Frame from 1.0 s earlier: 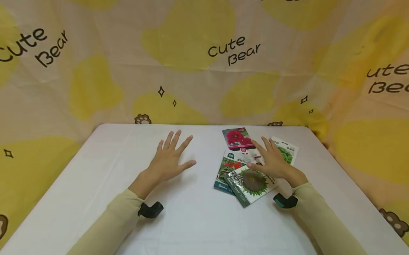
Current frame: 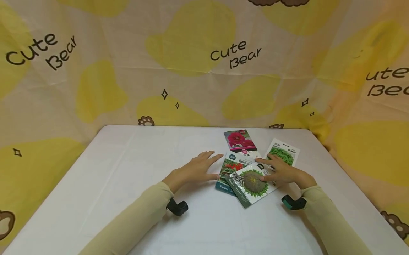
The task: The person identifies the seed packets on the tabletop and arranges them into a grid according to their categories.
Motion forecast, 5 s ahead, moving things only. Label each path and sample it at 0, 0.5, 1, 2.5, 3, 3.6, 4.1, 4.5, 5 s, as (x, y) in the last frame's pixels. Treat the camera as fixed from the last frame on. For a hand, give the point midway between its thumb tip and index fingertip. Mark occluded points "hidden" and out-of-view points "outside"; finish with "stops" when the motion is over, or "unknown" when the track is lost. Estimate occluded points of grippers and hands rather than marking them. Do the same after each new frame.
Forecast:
teal seed packet with red flowers: (232, 174) (233, 174) (232, 175) (208, 180) (201, 181) (188, 186) (175, 188) (164, 191) (153, 195)
left hand: (219, 166) (230, 170) (228, 175) (201, 182) (193, 184) (182, 188) (170, 191) (157, 195) (147, 199)

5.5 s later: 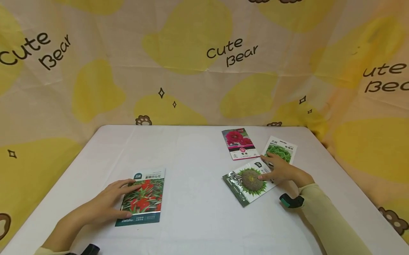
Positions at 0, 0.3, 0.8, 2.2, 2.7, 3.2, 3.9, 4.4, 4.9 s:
sunflower seed packet: (250, 181) (250, 181) (250, 181) (250, 182) (250, 183) (250, 184) (248, 183) (244, 186) (241, 188)
right hand: (257, 166) (258, 167) (257, 167) (252, 172) (251, 177) (248, 177) (244, 178) (241, 180) (238, 183)

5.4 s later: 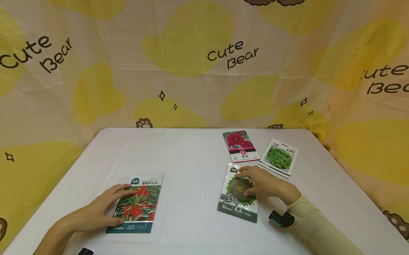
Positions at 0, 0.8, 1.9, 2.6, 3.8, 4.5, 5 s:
sunflower seed packet: (240, 192) (232, 197) (216, 203) (206, 203) (192, 201) (187, 203) (187, 203)
right hand: (236, 186) (228, 192) (213, 200) (202, 201) (190, 198) (185, 200) (186, 194)

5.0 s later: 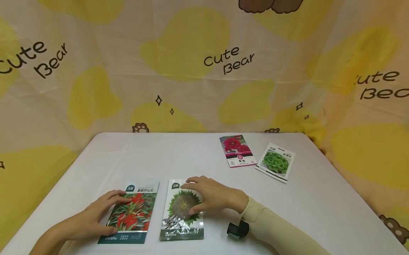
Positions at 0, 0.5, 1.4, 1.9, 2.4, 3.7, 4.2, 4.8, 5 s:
pink flower seed packet: (238, 151) (238, 151) (237, 151) (236, 151) (236, 151) (235, 152) (232, 153) stops
right hand: (182, 200) (201, 168) (232, 154) (233, 155) (234, 156) (232, 157) (230, 158) (227, 158) (226, 158)

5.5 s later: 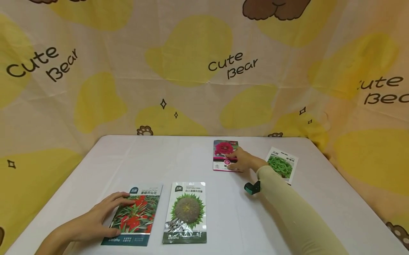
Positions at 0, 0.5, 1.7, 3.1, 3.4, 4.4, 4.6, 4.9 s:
pink flower seed packet: (226, 156) (222, 155) (209, 156) (189, 157) (182, 157) (157, 158) (152, 159) (152, 159)
right hand: (224, 162) (220, 162) (207, 162) (187, 164) (179, 165) (154, 167) (149, 169) (150, 169)

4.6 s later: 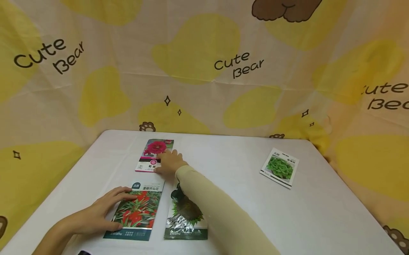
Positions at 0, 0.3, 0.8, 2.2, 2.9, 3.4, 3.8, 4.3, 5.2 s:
white seed packet with leafy greens: (280, 168) (280, 168) (280, 168) (280, 168) (280, 168) (279, 167) (277, 167) (272, 165) (259, 162)
right hand: (152, 165) (152, 165) (157, 158) (229, 150) (264, 155) (271, 162) (272, 164) (266, 162) (252, 160)

